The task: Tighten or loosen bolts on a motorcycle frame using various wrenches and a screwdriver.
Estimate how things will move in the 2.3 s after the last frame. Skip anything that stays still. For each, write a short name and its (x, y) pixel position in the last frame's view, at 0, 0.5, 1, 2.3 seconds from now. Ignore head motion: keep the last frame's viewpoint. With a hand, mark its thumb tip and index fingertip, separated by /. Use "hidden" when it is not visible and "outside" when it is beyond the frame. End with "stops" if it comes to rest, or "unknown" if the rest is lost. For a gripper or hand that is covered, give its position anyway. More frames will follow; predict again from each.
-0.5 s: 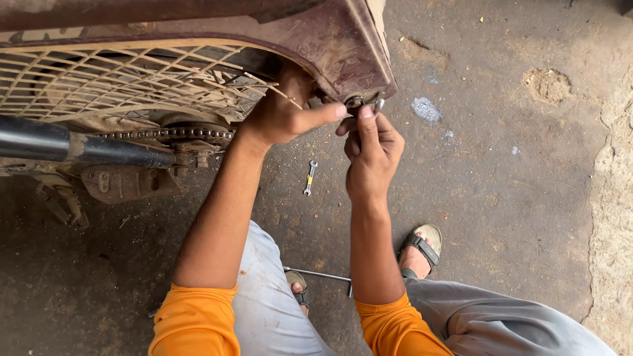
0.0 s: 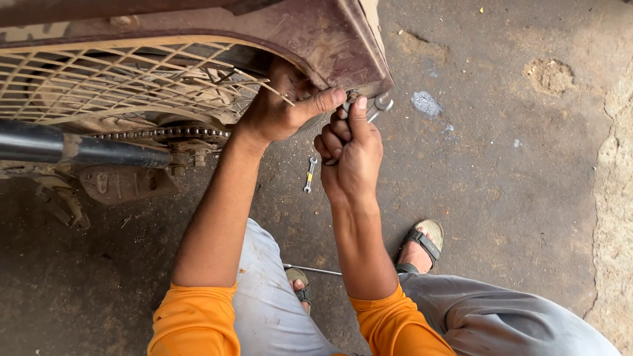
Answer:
silver open-ended wrench: (360, 129) (359, 133) (351, 136) (343, 130)
left hand: (340, 99)/(337, 86) (341, 99)/(333, 95) (338, 96)/(327, 97) (342, 104)/(334, 91)
right hand: (368, 99)/(345, 119) (365, 101)/(345, 117) (359, 100)/(353, 112) (337, 102)/(360, 89)

